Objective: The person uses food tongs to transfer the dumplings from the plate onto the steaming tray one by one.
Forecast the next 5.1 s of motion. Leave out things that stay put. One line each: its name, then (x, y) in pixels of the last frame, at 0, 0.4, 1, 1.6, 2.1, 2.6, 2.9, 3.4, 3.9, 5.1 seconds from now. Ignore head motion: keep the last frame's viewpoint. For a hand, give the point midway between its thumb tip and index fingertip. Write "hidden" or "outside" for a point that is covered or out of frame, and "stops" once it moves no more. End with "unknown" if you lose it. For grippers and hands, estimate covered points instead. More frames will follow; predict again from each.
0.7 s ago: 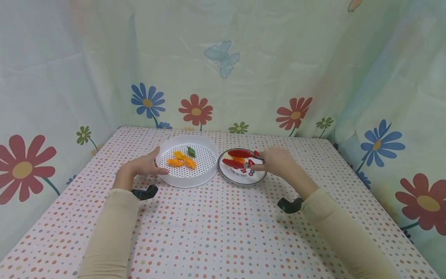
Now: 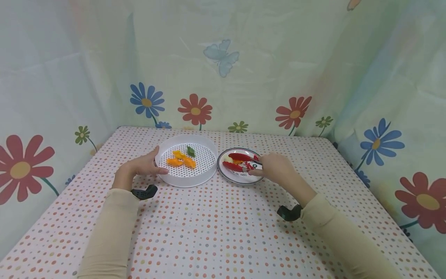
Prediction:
red-tipped food tongs: (247, 164) (248, 164) (248, 162) (230, 154) (216, 159) (216, 158) (217, 157) (229, 149) (255, 157) (256, 164)
pale cream dumpling: (229, 160) (229, 161) (229, 158) (211, 150) (197, 158) stops
right hand: (265, 171) (267, 172) (268, 170) (248, 160) (234, 164) (234, 164) (233, 162) (247, 153) (275, 162) (275, 169)

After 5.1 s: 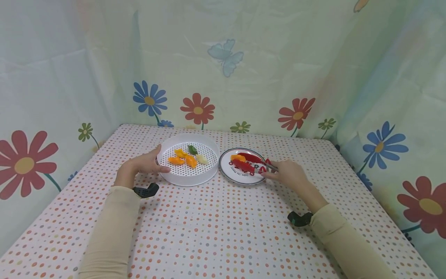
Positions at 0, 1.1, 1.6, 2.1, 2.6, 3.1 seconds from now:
red-tipped food tongs: (258, 164) (228, 159) (209, 163) (205, 164) (205, 164) (224, 154)
orange dumpling: (238, 158) (205, 156) (187, 163) (184, 166) stops
right hand: (276, 170) (247, 164) (228, 167) (221, 165) (221, 165) (242, 157)

